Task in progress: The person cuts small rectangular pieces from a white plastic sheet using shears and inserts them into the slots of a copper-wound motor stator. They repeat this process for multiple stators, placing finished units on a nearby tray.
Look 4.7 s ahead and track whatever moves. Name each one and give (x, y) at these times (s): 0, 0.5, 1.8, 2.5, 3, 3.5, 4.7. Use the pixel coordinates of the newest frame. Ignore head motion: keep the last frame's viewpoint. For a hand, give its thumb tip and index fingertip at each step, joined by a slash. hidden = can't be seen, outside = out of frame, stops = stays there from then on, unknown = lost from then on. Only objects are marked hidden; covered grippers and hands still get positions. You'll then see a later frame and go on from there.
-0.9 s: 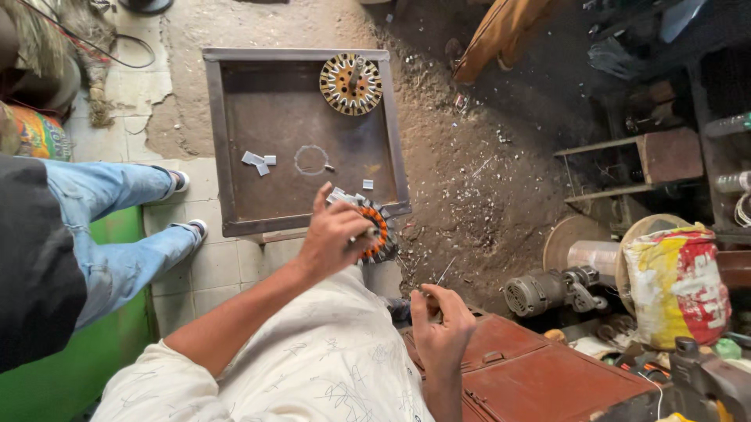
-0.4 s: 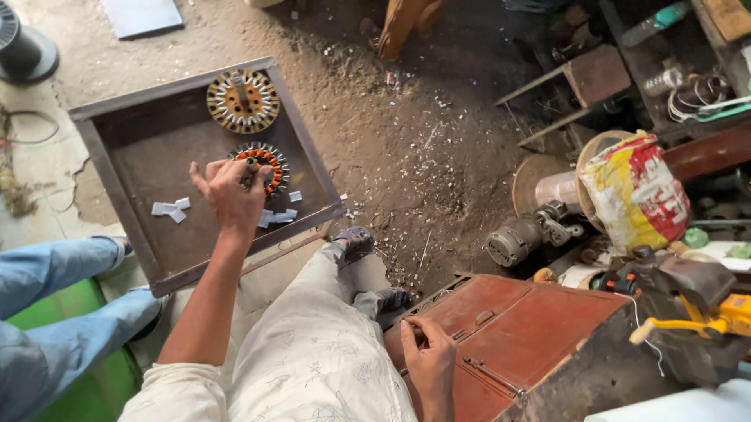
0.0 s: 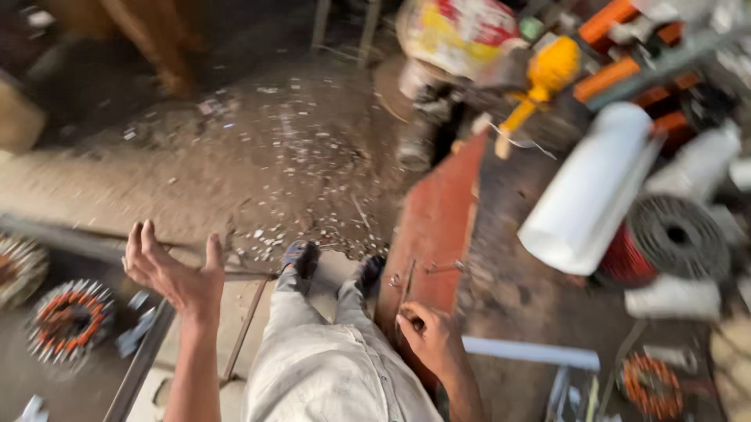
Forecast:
copper-wound stator with shaft and lead wires: (651, 387) (651, 387) (490, 346) (492, 359) (489, 385) (483, 388) (563, 342)
left hand: (211, 239)/(145, 228) (406, 277)/(403, 239) (419, 344)/(430, 325) (460, 358)/(473, 313) outside/(497, 328) outside/(482, 322) (371, 308)/(381, 275)
right hand: (398, 318)/(403, 308) (543, 401)/(553, 401) (507, 351)/(506, 343) (543, 378)/(539, 366) (562, 403)/(538, 377) (557, 401)/(531, 383) (580, 341)/(579, 340)

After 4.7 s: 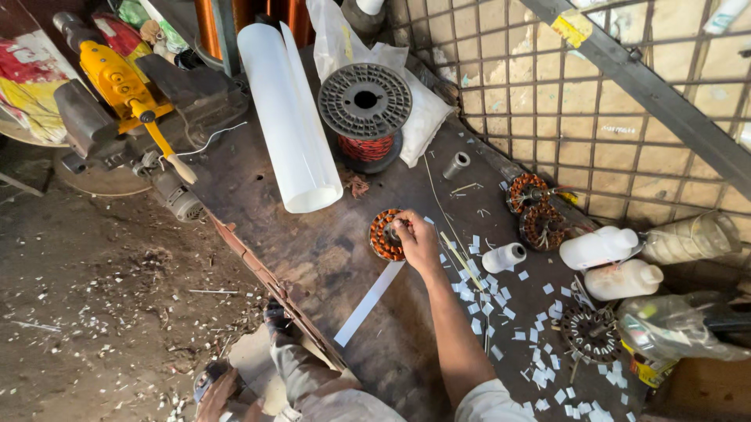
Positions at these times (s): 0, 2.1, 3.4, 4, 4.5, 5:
small white sheet piece: hidden hidden (366, 284) (351, 299) (346, 299) (343, 289)
left hand: (266, 385)/(243, 353) (165, 147)/(159, 137) (238, 236)/(222, 220) (347, 320)/(353, 299) (343, 323)/(347, 293) (340, 321)/(342, 277)
right hand: (397, 219)/(397, 218) outside (378, 299)/(375, 292) (356, 344)/(353, 327) (345, 362)/(349, 339) outside

